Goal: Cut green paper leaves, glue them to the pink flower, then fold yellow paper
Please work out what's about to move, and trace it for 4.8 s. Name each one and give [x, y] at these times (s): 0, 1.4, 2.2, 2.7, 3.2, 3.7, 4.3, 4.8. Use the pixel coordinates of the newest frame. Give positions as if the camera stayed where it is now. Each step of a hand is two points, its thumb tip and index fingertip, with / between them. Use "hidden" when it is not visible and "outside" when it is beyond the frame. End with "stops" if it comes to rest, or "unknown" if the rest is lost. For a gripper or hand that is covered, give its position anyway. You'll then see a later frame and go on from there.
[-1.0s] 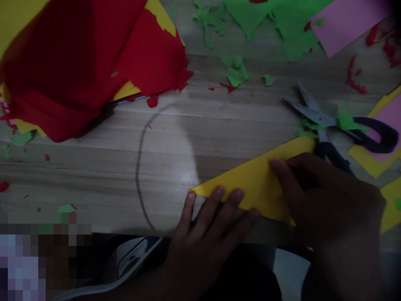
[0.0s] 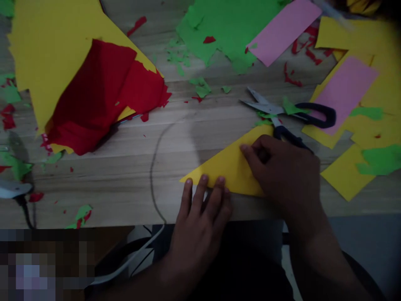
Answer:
folded yellow paper sheet: [234, 167] [235, 177] [235, 177] [235, 177] [224, 205] hidden [261, 229] [234, 195]
left hand: [217, 212]/[229, 192] [174, 220]/[180, 196] [184, 221]/[201, 197] [178, 218]/[179, 193] [206, 224]/[210, 220] unknown
right hand: [244, 147]/[255, 159] [213, 215]/[213, 187] [263, 232]/[261, 207] [262, 211]/[261, 186] [250, 233]/[269, 213] unknown

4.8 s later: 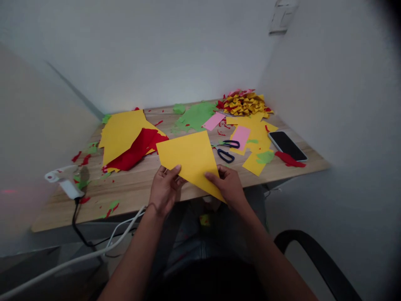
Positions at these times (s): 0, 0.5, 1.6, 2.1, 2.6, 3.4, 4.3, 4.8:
folded yellow paper sheet: [192, 159] [161, 158] [195, 183] [192, 176] [191, 176] [193, 179] [192, 180] [190, 182]
left hand: [183, 167]/[179, 159] [178, 177]/[173, 167] [183, 167]/[184, 170] [186, 155]/[186, 154] [187, 160]/[185, 153] [192, 161]/[188, 160] [190, 161]/[183, 156] [191, 161]/[185, 156]
right hand: [205, 174]/[207, 175] [209, 197]/[218, 206] [201, 173]/[195, 171] [205, 173]/[195, 170] [204, 166]/[200, 157] [195, 162]/[195, 170] [195, 165]/[195, 169] [193, 171]/[193, 172]

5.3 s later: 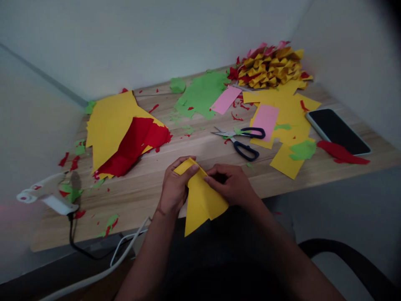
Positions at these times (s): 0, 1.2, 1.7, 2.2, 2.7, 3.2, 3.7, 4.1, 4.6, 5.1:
folded yellow paper sheet: [200, 195] [210, 195] [211, 196] [211, 182] [220, 191] [220, 196] [213, 194] [209, 191] stops
left hand: [200, 166]/[193, 160] [182, 167]/[179, 161] [189, 188]/[191, 168] unknown

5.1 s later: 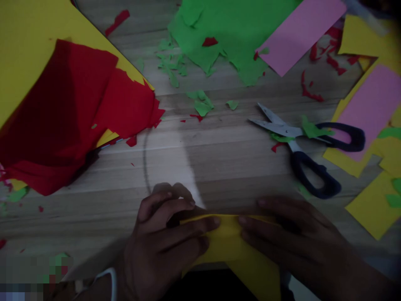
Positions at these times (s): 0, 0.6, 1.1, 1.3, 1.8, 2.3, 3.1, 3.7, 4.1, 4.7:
folded yellow paper sheet: [233, 247] [234, 249] [233, 248] [237, 251] [243, 251] [238, 250] [241, 250] [241, 248] outside hidden
left hand: [207, 233]/[213, 234] [201, 229]/[212, 240] [170, 227]/[186, 230] [231, 270]/[242, 245] [228, 259]/[243, 228] [213, 267]/[231, 239] [216, 259]/[234, 239] [218, 255]/[234, 234] [220, 273]/[233, 257] unknown
right hand: [279, 249]/[245, 235] [280, 252]/[244, 238] [280, 254]/[243, 237] [278, 256]/[243, 237] [277, 252]/[243, 237] [278, 258]/[243, 238] [279, 255]/[247, 243] [264, 247]/[250, 227] [323, 248]/[310, 237] unknown

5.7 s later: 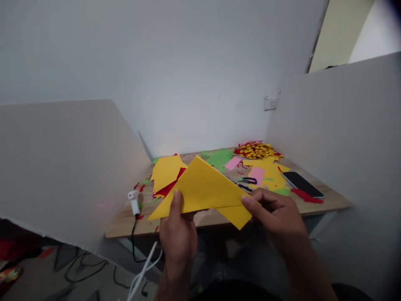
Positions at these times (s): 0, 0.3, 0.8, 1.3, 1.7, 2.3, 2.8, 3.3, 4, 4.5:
folded yellow paper sheet: [204, 189] [214, 182] [216, 192] [206, 194] [206, 194] [210, 197] [211, 201] [211, 201] [212, 200] [212, 197]
left hand: [176, 187]/[183, 180] [179, 178]/[176, 171] [208, 198]/[209, 197] [213, 206]/[216, 203] [216, 205]/[220, 201] [224, 202]/[224, 192] [225, 200]/[225, 189] [222, 198]/[223, 185] [222, 197]/[224, 186] [222, 197]/[225, 188]
right hand: [242, 197]/[251, 212] [243, 192]/[248, 201] [237, 195]/[237, 203] [225, 193]/[222, 185] [227, 197]/[222, 192] [236, 205]/[230, 205] [233, 207]/[226, 200] [220, 195]/[220, 188] [222, 194]/[223, 187] [225, 192]/[227, 188]

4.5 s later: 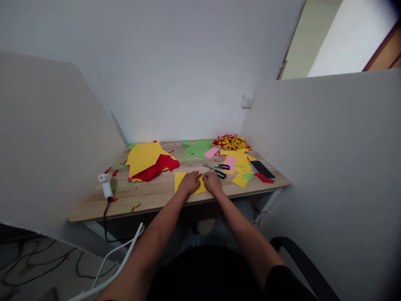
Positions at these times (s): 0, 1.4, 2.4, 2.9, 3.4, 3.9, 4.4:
right hand: [201, 178]/[203, 175] [218, 166]/[216, 167] [207, 169]/[208, 165] [206, 171]/[207, 170] [208, 174]/[205, 170] [202, 180]/[200, 172] [209, 185]/[204, 180]

